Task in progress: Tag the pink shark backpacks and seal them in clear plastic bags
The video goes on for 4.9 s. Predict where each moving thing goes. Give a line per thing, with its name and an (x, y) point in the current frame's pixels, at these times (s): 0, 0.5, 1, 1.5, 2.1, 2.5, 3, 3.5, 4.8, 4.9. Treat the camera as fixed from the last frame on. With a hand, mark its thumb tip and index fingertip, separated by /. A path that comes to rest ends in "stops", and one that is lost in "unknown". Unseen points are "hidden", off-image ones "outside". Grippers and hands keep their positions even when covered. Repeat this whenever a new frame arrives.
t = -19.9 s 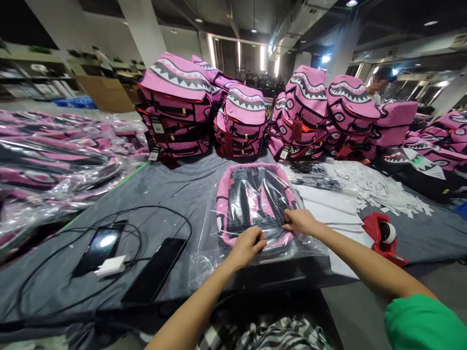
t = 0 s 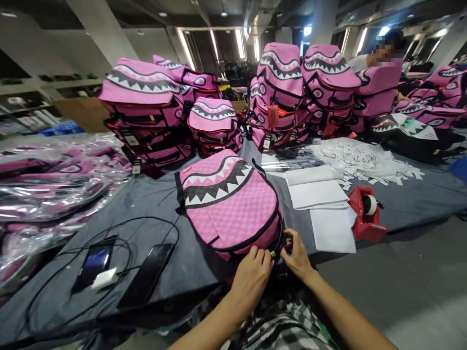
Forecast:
pink shark backpack: (230, 206) (232, 207) (235, 209) (239, 211) (229, 210) (223, 215) stops
white tissue paper sheet: (333, 230) (333, 230) (333, 230) (333, 230) (333, 230) (333, 230) (330, 230) (297, 266) (240, 306) (248, 301)
left hand: (272, 257)/(273, 255) (281, 239)/(280, 235) (286, 228)/(285, 235) (281, 259)/(279, 262) (254, 264)/(255, 265) (248, 281)/(252, 270) (297, 310)/(302, 292) (294, 274)/(301, 281) (210, 310)/(211, 300) (245, 298)/(250, 285)
right hand: (284, 244)/(283, 233) (286, 238)/(282, 229) (291, 238)/(284, 235) (259, 262)/(257, 266) (267, 256)/(261, 247) (291, 242)/(291, 229) (323, 220)/(327, 229) (294, 281)/(287, 262) (261, 265)/(252, 266) (262, 265)/(252, 265)

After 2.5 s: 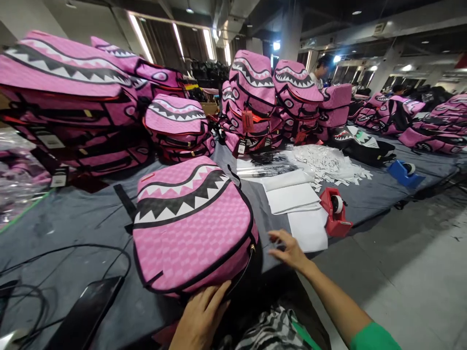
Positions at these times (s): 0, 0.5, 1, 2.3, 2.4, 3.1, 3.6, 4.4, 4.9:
pink shark backpack: (193, 228) (193, 232) (193, 232) (193, 232) (193, 232) (193, 232) (193, 232) (201, 231) (178, 239)
white tissue paper sheet: (308, 231) (306, 231) (271, 286) outside outside (232, 310) (236, 304) (225, 314) hidden
left hand: (225, 300)/(229, 286) (280, 317)/(284, 297) (275, 280)/(282, 285) (178, 349)/(180, 335) (223, 321)/(229, 304) (220, 306)/(233, 294) (223, 302)/(229, 291) (231, 300)/(229, 301) (170, 319)/(171, 311)
right hand: (271, 247)/(270, 234) (299, 221)/(303, 228) (276, 287)/(268, 269) (241, 278)/(230, 281) (242, 277)/(230, 280) (260, 248)/(265, 252) (265, 244)/(268, 245) (253, 270)/(257, 266) (230, 276)/(242, 251)

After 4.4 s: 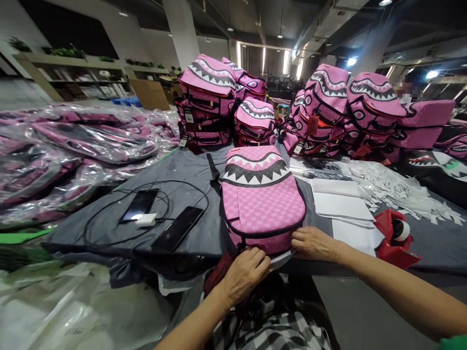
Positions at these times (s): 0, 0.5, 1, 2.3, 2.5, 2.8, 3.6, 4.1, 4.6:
pink shark backpack: (261, 199) (262, 189) (259, 193) (255, 203) (255, 204) (255, 203) (252, 204) (257, 205) (257, 204)
white tissue paper sheet: (279, 259) (277, 230) (279, 227) (264, 261) (269, 261) (273, 259) (262, 271) (281, 257) (284, 254)
left hand: (271, 264)/(269, 264) (257, 231)/(258, 227) (251, 237)/(260, 230) (248, 266)/(250, 266) (254, 262)/(259, 249) (260, 262)/(257, 256) (244, 286)/(246, 290) (272, 258)/(270, 263) (284, 268)/(271, 283)
right hand: (291, 252)/(296, 250) (296, 227)/(306, 215) (299, 215)/(298, 227) (285, 244)/(283, 250) (288, 249)/(281, 252) (283, 249)/(283, 251) (281, 250)/(284, 254) (297, 256)/(297, 258) (289, 247)/(293, 247)

